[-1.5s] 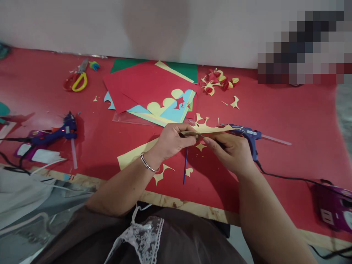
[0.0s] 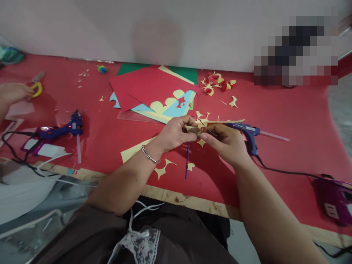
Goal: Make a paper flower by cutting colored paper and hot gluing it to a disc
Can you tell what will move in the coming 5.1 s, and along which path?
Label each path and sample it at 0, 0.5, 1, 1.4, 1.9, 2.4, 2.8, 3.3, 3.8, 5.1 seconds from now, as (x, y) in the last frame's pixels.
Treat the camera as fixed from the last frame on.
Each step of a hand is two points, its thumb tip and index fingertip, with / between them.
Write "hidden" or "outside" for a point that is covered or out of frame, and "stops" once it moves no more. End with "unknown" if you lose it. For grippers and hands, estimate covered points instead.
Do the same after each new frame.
small brown disc: (193, 130) (200, 124) (198, 126) (199, 128) (199, 129) (199, 130) (198, 130) (198, 130) (198, 130) (200, 138)
small dark thread snips: (212, 133) (220, 123) hidden hidden hidden hidden hidden hidden hidden (218, 125)
left hand: (199, 139)/(196, 132) (210, 126)/(201, 129) (205, 129)/(203, 129) (207, 133)/(204, 134) (207, 132)/(204, 133) (205, 132)/(201, 135) (201, 134)/(199, 137) (203, 134)/(198, 136) (201, 134)/(199, 136) (204, 146)/(202, 146)
right hand: (200, 132)/(207, 140) (207, 126)/(209, 133) (211, 125)/(207, 134) (208, 128)/(207, 139) (208, 128)/(212, 143) (207, 130)/(214, 144) (207, 131)/(213, 145) (207, 130)/(213, 144) (207, 130)/(214, 145) (204, 129)/(208, 135)

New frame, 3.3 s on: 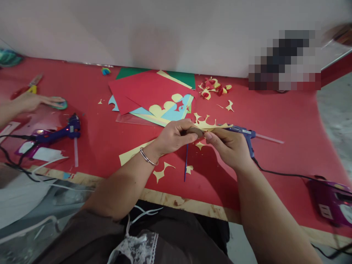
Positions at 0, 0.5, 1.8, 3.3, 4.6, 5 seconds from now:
yellow paper sheet with scalloped cut edges: (207, 126) (208, 126) (207, 125) (201, 126) (165, 104) (165, 104)
small brown disc: (196, 133) (196, 133) (198, 142) (189, 147) stops
larger brown cardboard disc: hidden hidden hidden hidden (174, 138) (177, 129)
small dark thread snips: hidden hidden (217, 130) (224, 133) (205, 137) (205, 137)
left hand: (201, 137)/(196, 139) (199, 138)/(197, 140) (202, 149)/(200, 149) (198, 152)/(182, 156) (178, 133)/(173, 123) (178, 136)/(177, 123)
right hand: (205, 133)/(211, 147) (205, 134)/(212, 148) (202, 132)/(205, 138) (212, 127)/(213, 134) (201, 138)/(205, 138) (202, 139)/(205, 137)

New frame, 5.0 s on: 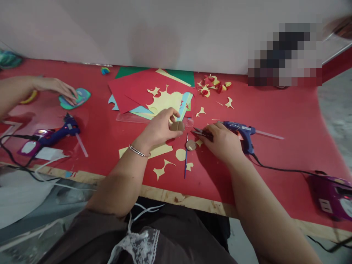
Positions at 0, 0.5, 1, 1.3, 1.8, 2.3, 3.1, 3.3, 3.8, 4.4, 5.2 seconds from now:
larger brown cardboard disc: (177, 127) (172, 120) (171, 116) stops
small dark thread snips: (204, 134) (205, 134) (204, 134) (204, 133) (201, 127) (205, 108) stops
red paper circle: hidden hidden hidden hidden hidden (182, 124) (204, 90) (206, 95) (195, 110) (194, 120) (194, 121)
left hand: (177, 133)/(177, 120) (173, 138)/(169, 134) (173, 136)/(173, 134) (173, 136)/(174, 133) (168, 137)/(174, 135) (177, 127)/(179, 123) (201, 88)/(202, 79) (203, 93)/(203, 84) (198, 112)/(191, 103) (197, 124)/(191, 114) (195, 120)/(191, 124)
right hand: (201, 136)/(205, 134) (201, 136)/(205, 135) (201, 135)/(205, 135) (200, 135)/(204, 135) (199, 135)/(203, 135) (196, 124)/(199, 124) (212, 96)/(209, 100) (210, 97)/(211, 103) (199, 111)/(201, 110) (197, 119)/(200, 128) (196, 119)/(200, 130)

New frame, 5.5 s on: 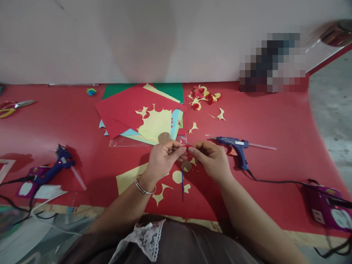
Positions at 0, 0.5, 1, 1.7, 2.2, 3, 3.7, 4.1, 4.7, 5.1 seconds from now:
left hand: (189, 149)/(184, 151) (188, 151)/(185, 148) (188, 150)/(185, 145) (190, 153)/(187, 146) (188, 156)/(189, 149) (186, 148)/(178, 143) (188, 151)/(184, 143) (187, 151)/(185, 142) (189, 152)/(185, 144) (190, 156)/(186, 144)
right hand: (188, 148)/(194, 155) (188, 148)/(193, 155) (189, 148)/(194, 154) (188, 151)/(194, 157) (187, 154)/(192, 162) (190, 154)/(185, 154) (190, 151)/(192, 152) (189, 148)/(189, 149) (189, 149)/(190, 151) (188, 149)/(190, 153)

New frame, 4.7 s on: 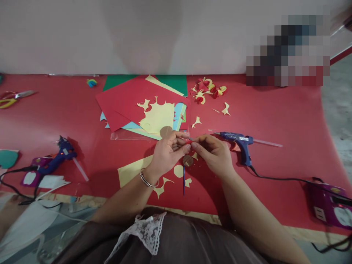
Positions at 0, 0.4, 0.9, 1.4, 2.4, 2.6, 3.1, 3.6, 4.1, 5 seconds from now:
red paper circle: (189, 142) (189, 146) (188, 146) (189, 146) (187, 148) (188, 146) (178, 143) (176, 147) hidden hidden
left hand: (191, 147)/(188, 138) (192, 150)/(189, 138) (191, 149)/(189, 140) (193, 152)/(191, 141) (194, 155)/(190, 146) (194, 151)/(191, 143) (181, 146)/(182, 147) (176, 148)/(178, 150) (179, 167)/(180, 164) (180, 164)/(180, 169)
right hand: (191, 143)/(193, 146) (191, 144)/(193, 147) (191, 144)/(194, 148) (193, 144)/(195, 148) (189, 146)/(194, 153) (190, 145)/(195, 150) (203, 138)/(202, 140) (197, 150)/(197, 151) stops

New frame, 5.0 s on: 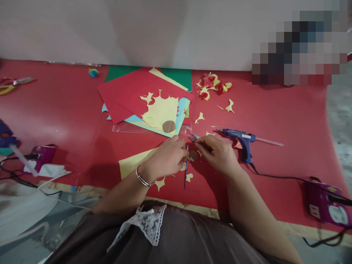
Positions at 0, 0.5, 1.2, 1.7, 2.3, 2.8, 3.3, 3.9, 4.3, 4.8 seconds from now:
yellow paper circle: (183, 166) (188, 138) (192, 140) (193, 139) (192, 141) (193, 141) (193, 141) (193, 139) (191, 142) (191, 143)
left hand: (182, 159)/(181, 163) (192, 139)/(187, 134) (196, 145)/(193, 139) (195, 142)/(192, 142) (195, 139)/(191, 143) (199, 144)/(194, 143) (196, 143)/(194, 142) (196, 142)/(189, 131) (192, 146)/(192, 138) (192, 145)/(188, 145)
right hand: (197, 144)/(197, 146) (198, 145)/(193, 138) (196, 143)/(196, 145) (195, 142)/(198, 147) (195, 142)/(197, 147) (195, 143)/(199, 149) (195, 142)/(199, 142) (197, 141)/(200, 138) (195, 143)/(197, 143) (195, 144)/(196, 145)

